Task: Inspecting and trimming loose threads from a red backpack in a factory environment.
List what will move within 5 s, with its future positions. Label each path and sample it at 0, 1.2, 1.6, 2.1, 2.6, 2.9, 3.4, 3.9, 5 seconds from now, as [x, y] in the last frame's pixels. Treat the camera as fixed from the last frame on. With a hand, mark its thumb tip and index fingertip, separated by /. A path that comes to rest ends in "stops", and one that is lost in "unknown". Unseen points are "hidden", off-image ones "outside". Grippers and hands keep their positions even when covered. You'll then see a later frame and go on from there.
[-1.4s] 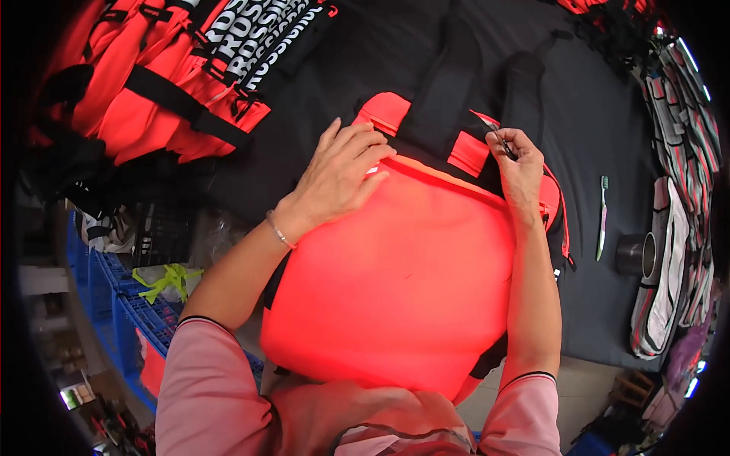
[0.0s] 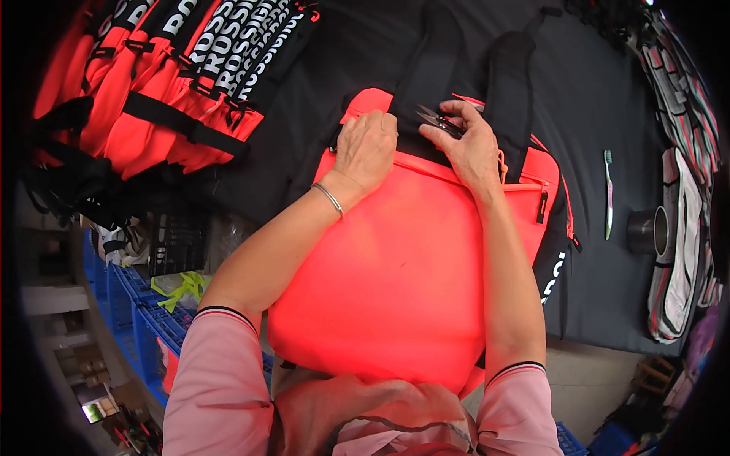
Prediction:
red backpack with black straps: [411, 239] [395, 238] [397, 248] [374, 272] [382, 274] [383, 258] [385, 249] [382, 249] [405, 258]
small black thread snips: [443, 123] [434, 139] [450, 128] [422, 188] [451, 175] [479, 178] [522, 183] [559, 189] [558, 176]
left hand: [392, 133]/[387, 133] [372, 108]/[367, 107] [299, 188]/[288, 173] [286, 305]/[310, 288] [320, 318]/[295, 285] [305, 296]/[285, 268] [300, 144]/[291, 112] [286, 250]/[290, 245] [306, 317]/[270, 271]
right hand: [427, 126]/[443, 116] [417, 136]/[438, 138] [426, 129]/[449, 112] [425, 176]/[421, 173] [430, 160]/[433, 170] [499, 165]/[490, 179] [553, 175]/[541, 185] [556, 170]/[543, 183] [548, 157]/[548, 182]

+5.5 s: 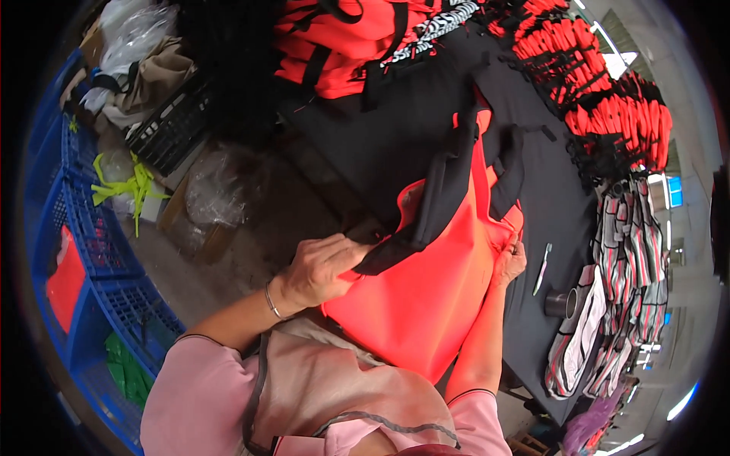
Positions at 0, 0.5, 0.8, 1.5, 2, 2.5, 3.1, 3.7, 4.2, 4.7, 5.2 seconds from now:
red backpack with black straps: [439, 256] [448, 255] [417, 240] [415, 236] [418, 238] [429, 248] [472, 285] [453, 247] [446, 250] [443, 250] [442, 239]
small black thread snips: hidden hidden hidden hidden [518, 182] [471, 210] [511, 263] [488, 281] [469, 295] stops
left hand: [355, 271]/[372, 248] [378, 293]/[383, 265] [393, 136]/[390, 161] [389, 161]/[388, 118] [462, 212]/[474, 196] [500, 75]/[491, 77] [472, 262]/[483, 249] [443, 270]/[449, 255] [442, 275]/[454, 272] [437, 277]/[452, 274] [436, 273]/[449, 269]
right hand: [516, 233]/[507, 247] [514, 233]/[507, 245] [511, 237]/[508, 244] [520, 235]/[509, 244] [519, 177]/[520, 183] [479, 199]/[493, 190] [508, 251]/[507, 251] [483, 258]/[472, 246] [468, 294]/[470, 292] [460, 291]/[469, 295] [463, 289]/[468, 290]

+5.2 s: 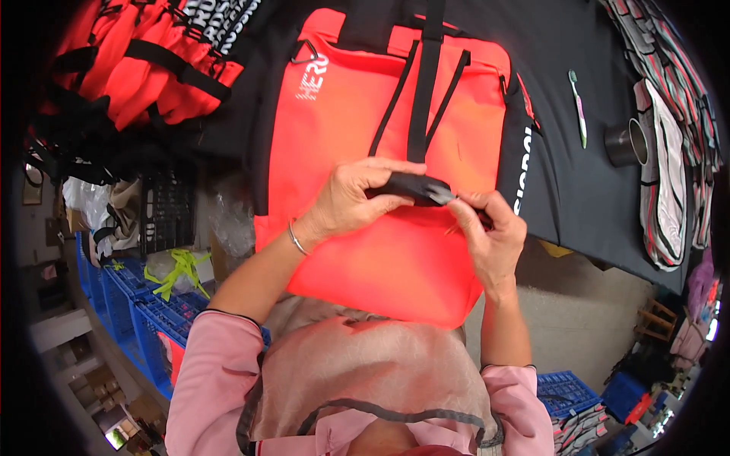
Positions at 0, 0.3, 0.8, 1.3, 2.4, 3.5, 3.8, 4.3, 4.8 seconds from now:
red backpack with black straps: [386, 162] [383, 169] [390, 169] [395, 175] [391, 175] stops
small black thread snips: [459, 203] [454, 211] [516, 194] [483, 219] [487, 231] [464, 238] [457, 238] [472, 228] [463, 234]
left hand: [405, 204]/[416, 190] [411, 212]/[424, 197] [402, 190]/[425, 181] [399, 195]/[428, 188] [400, 208]/[436, 194] [408, 217]/[438, 204] stops
right hand: [451, 206]/[460, 203] [445, 211]/[459, 213] [500, 182]/[492, 178] [443, 228]/[455, 236] [474, 239]/[495, 214] [457, 244]/[474, 235] [454, 246]/[470, 235] [467, 233]/[474, 229] [460, 240]/[474, 234]

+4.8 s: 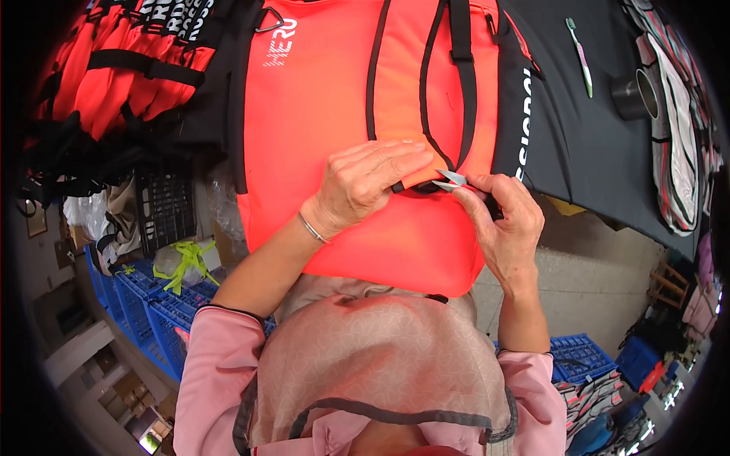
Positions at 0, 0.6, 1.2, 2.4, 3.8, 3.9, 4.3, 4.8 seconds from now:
small black thread snips: [462, 184] [460, 184] [461, 185] [459, 141] [453, 127] [453, 127] [507, 134] [464, 164]
left hand: [396, 170]/[423, 152] [392, 169]/[422, 152] [398, 168]/[423, 156] [402, 154]/[425, 129] [413, 143]/[421, 132] [414, 144]/[423, 133] [421, 147]/[427, 137] [404, 175]/[437, 153]
right hand: [459, 191]/[474, 183] [456, 192]/[470, 181] [454, 192]/[464, 183] [461, 143]/[461, 139] [451, 135]/[471, 128] [452, 135]/[470, 128] [476, 127]/[488, 114] [458, 167]/[462, 156]

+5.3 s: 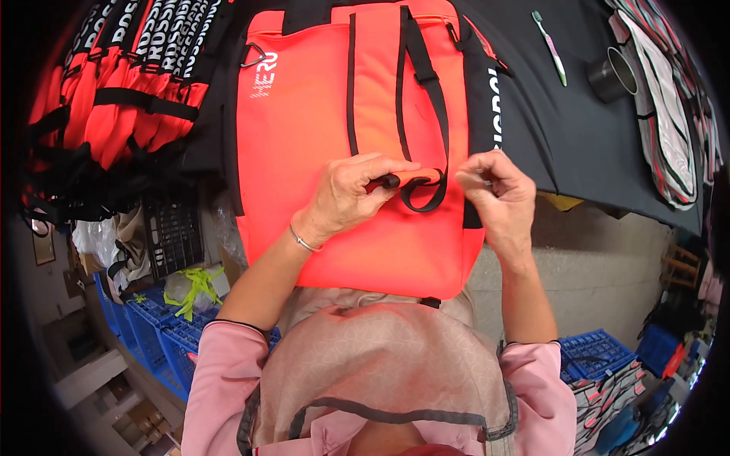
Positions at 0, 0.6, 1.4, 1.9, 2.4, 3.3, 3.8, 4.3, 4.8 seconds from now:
small black thread snips: [484, 179] [456, 198] [473, 178] [442, 210] [439, 105] [437, 177] [417, 201] [510, 161] [443, 191]
left hand: [385, 188]/[412, 166] [391, 178]/[414, 163] [383, 176]/[409, 152] [383, 157]/[399, 122] [407, 177]/[406, 153] [417, 181]/[414, 166] [414, 190]/[412, 175] [422, 194]/[409, 183] [415, 192]/[412, 176]
right hand: [459, 174]/[461, 169] [451, 201]/[461, 194] [454, 187]/[466, 174] [446, 203]/[436, 191] [412, 117]/[422, 120] [439, 176]/[426, 153] [437, 190]/[439, 178] [482, 158]/[488, 144] [446, 189]/[436, 172]

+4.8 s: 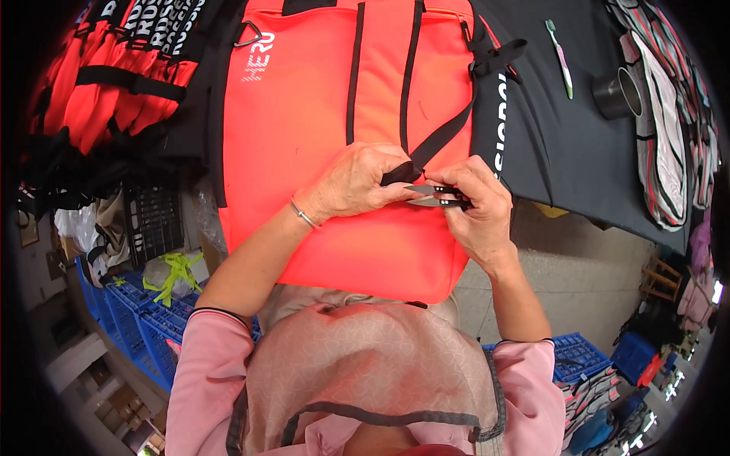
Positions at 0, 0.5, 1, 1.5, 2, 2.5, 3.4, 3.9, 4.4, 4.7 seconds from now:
small black thread snips: [440, 196] [460, 177] [462, 179] [451, 178] [455, 177] [465, 170] [471, 200] [473, 202] [472, 201] [487, 197]
left hand: [409, 193]/[407, 176] [425, 192]/[401, 180] [422, 193]/[400, 184] [420, 196]/[395, 181] [418, 197]/[395, 183] [387, 182]/[422, 172] [419, 189]/[444, 172] [422, 187]/[448, 171] [424, 186]/[449, 169] [420, 184]/[449, 164]
right hand: [443, 193]/[435, 175] [443, 169]/[447, 165] [454, 189]/[472, 175] [446, 185]/[468, 178] [451, 185]/[468, 175] [457, 176]/[450, 149] [467, 206]/[483, 204] [472, 208]/[488, 208] [469, 205]/[486, 207] [483, 198]/[496, 200]

